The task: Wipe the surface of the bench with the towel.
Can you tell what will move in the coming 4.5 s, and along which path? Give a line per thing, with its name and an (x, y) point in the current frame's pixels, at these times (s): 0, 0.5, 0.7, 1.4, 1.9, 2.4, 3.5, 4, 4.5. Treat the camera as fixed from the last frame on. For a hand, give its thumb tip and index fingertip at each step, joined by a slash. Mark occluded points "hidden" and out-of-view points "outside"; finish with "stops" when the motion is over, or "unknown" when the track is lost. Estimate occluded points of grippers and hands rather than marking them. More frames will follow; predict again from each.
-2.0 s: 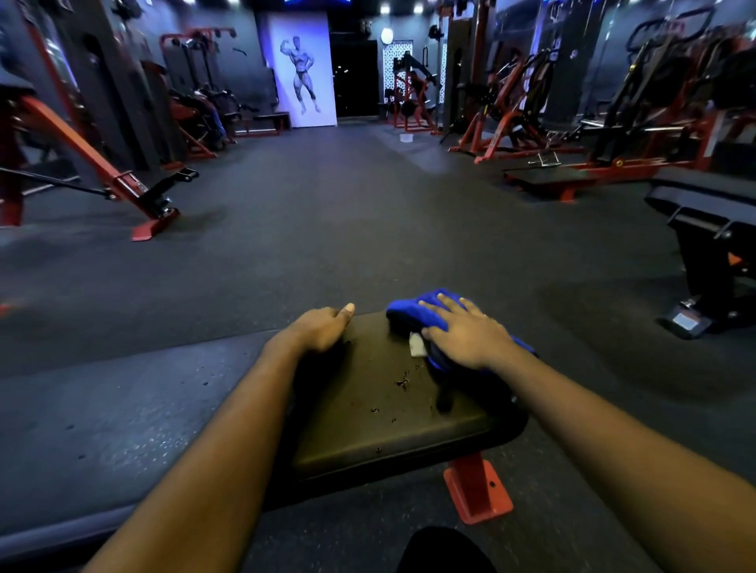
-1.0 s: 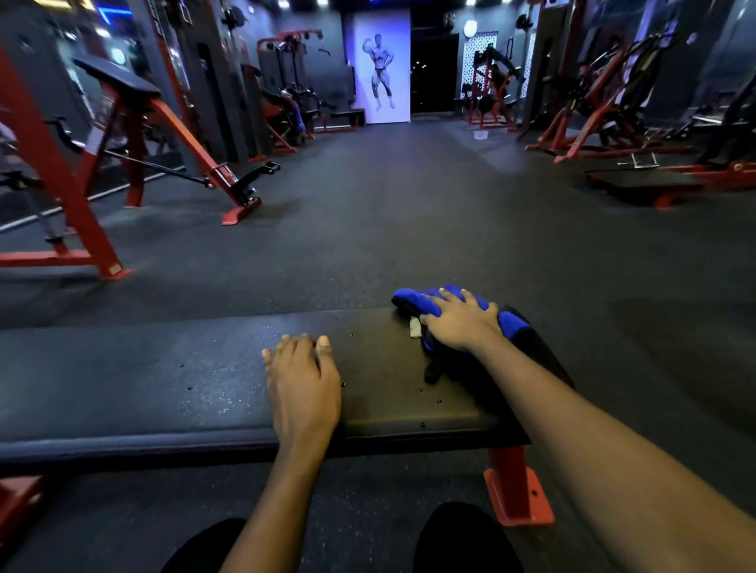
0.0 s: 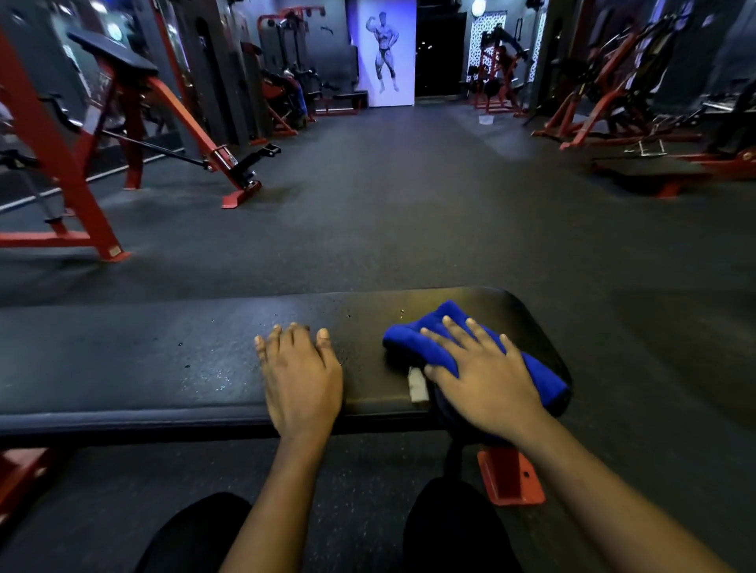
blue and black towel: (467, 352) (480, 346) (423, 363) (401, 321) (385, 306) (369, 307) (343, 370) (328, 375) (312, 343)
left hand: (320, 333)/(303, 333) (312, 333)/(301, 333) (262, 350)/(260, 345) (215, 366)/(194, 362) (218, 363)/(198, 360) (218, 364)/(200, 359) unknown
right hand: (428, 363)/(428, 321) (444, 340)/(458, 308) (367, 374)/(386, 328) (359, 314)/(373, 286) (346, 300)/(353, 276) (328, 312)/(328, 285) (303, 410)/(289, 357) (278, 406)/(268, 356) (263, 355)/(265, 317)

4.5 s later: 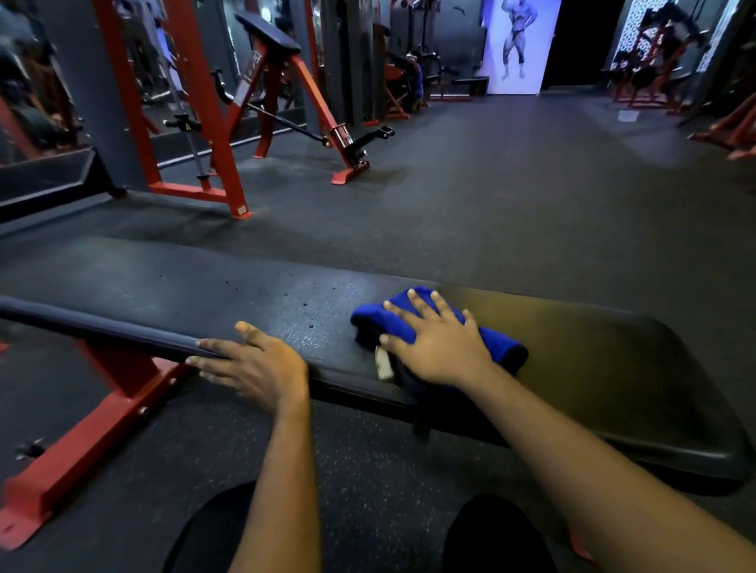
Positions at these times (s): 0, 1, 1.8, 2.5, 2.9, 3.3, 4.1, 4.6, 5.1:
blue and black towel: (431, 333) (412, 292) (419, 365) (345, 330) (328, 324) (357, 301) (352, 284) (339, 303) (274, 283)
left hand: (239, 326)/(202, 346) (244, 326)/(204, 343) (238, 329)/(201, 344) (209, 350)/(197, 350) (206, 344)/(211, 347) (157, 308)/(126, 334) (160, 313)/(119, 332) (160, 313)/(117, 331) (191, 276)/(181, 244)
right hand: (384, 334)/(388, 297) (373, 289)/(375, 263) (386, 394)/(362, 347) (303, 348)/(293, 314) (282, 337)/(280, 303) (318, 301)/(319, 273) (316, 280)/(319, 256) (305, 310)/(300, 276) (270, 253)/(263, 249)

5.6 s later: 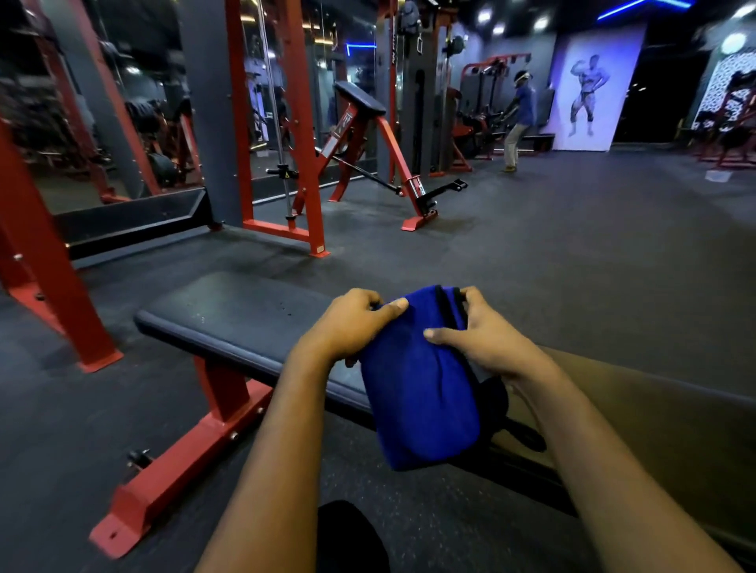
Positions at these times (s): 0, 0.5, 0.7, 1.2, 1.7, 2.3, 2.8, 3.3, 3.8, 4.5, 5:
blue and black towel: (423, 376) (429, 375) (420, 354) (416, 346) (402, 372) (361, 368) (340, 361) (353, 337) (359, 316) (349, 319) (320, 303)
left hand: (404, 301)/(384, 324) (279, 339)/(250, 341) (268, 337)/(230, 350) (266, 338)/(232, 345) (262, 339)/(230, 344) (253, 343)/(232, 343) (247, 347)/(236, 348) (227, 317)/(197, 337) (225, 322)/(199, 337) (222, 321)/(196, 335) (221, 326)/(198, 336)
right hand: (417, 328)/(440, 306) (379, 373)/(380, 338) (378, 347)/(378, 323) (385, 341)/(376, 319) (371, 373)/(352, 348) (330, 367)/(310, 348) (311, 358)/(293, 339) (328, 330)/(319, 311) (340, 305)/(331, 290) (328, 309)/(316, 293) (300, 290)/(296, 276)

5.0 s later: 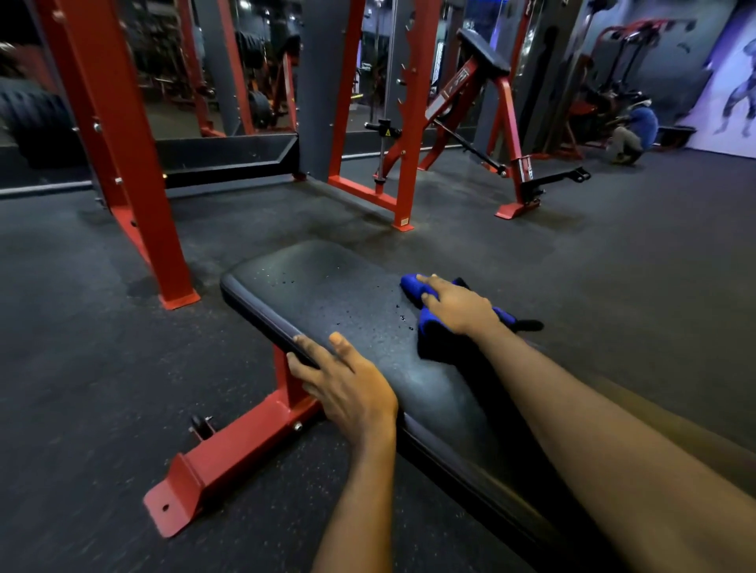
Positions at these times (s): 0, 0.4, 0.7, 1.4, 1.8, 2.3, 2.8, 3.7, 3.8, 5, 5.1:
blue and black towel: (446, 317) (438, 314) (440, 340) (340, 317) (389, 349) (400, 307) (369, 288) (327, 292) (316, 308) (310, 265) (298, 254)
left hand: (333, 337)/(298, 339) (330, 337)/(296, 336) (291, 332)/(269, 328) (238, 328)/(253, 315) (270, 329)/(259, 319) (258, 294)/(238, 302) (259, 299)/(238, 305) (354, 288)/(334, 273) (332, 307)/(315, 286) (320, 268)/(320, 256) (308, 251)/(305, 243)
right hand: (426, 294)/(420, 273) (416, 299)/(404, 277) (409, 328)/(391, 303) (301, 313)/(282, 289) (356, 349)/(330, 322) (369, 297)/(355, 274) (346, 278)/(328, 261) (425, 275)/(437, 287) stops

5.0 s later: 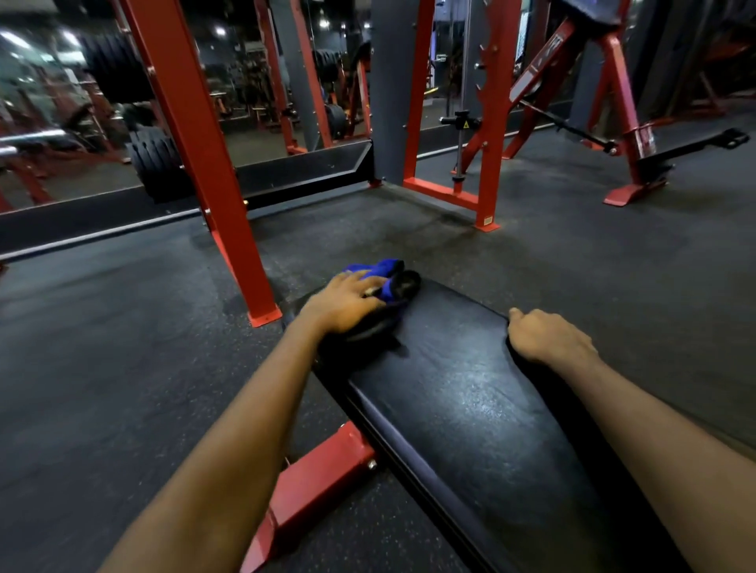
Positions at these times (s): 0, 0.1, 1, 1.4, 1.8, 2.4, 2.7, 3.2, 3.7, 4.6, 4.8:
blue and black towel: (372, 298) (360, 284) (371, 275) (349, 289) (354, 332) (328, 366) (327, 349) (321, 354) (305, 328) (336, 286) (313, 298)
left hand: (383, 303)/(384, 286) (371, 281)/(368, 270) (374, 267)/(371, 260) (347, 287)/(343, 277) (356, 334)/(348, 311) (329, 361)/(280, 322) (337, 345)/(290, 329) (309, 322)/(281, 335) (295, 309)/(274, 309) (344, 271)/(331, 255) (324, 279)/(317, 287)

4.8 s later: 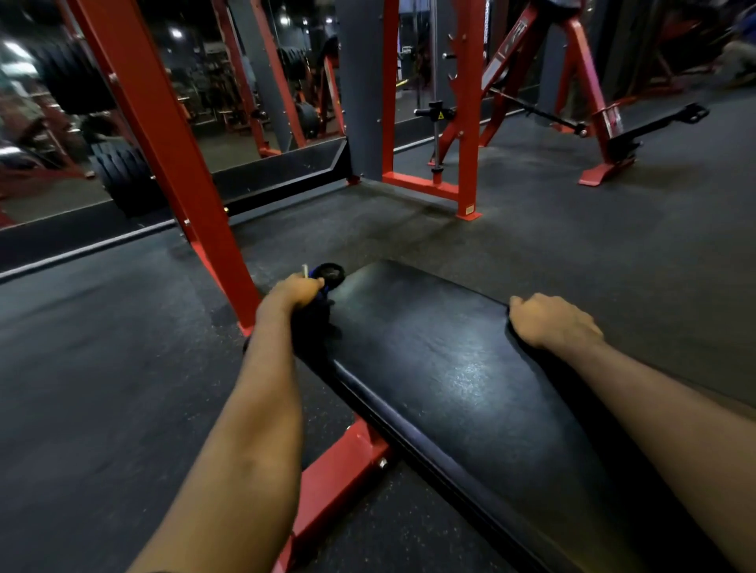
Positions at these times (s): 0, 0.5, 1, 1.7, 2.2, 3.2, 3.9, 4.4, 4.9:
blue and black towel: (313, 302) (372, 314) (357, 283) (350, 285) (374, 281) (431, 295) (511, 327) (561, 349) (706, 424)
left hand: (323, 282)/(316, 291) (369, 276)/(351, 258) (268, 311)/(277, 319) (290, 294)/(289, 306) (301, 286)/(298, 306) (306, 284)/(303, 300) (409, 256)/(411, 265) (444, 264)/(445, 275) (540, 302)/(525, 318)
right hand: (524, 297)/(535, 311) (487, 268)/(495, 271) (326, 274)/(331, 266) (319, 268)/(317, 278) (360, 252)/(368, 255) (419, 258)/(422, 268) (486, 286)/(486, 298) (539, 303)/(546, 317) (680, 352)/(679, 370)

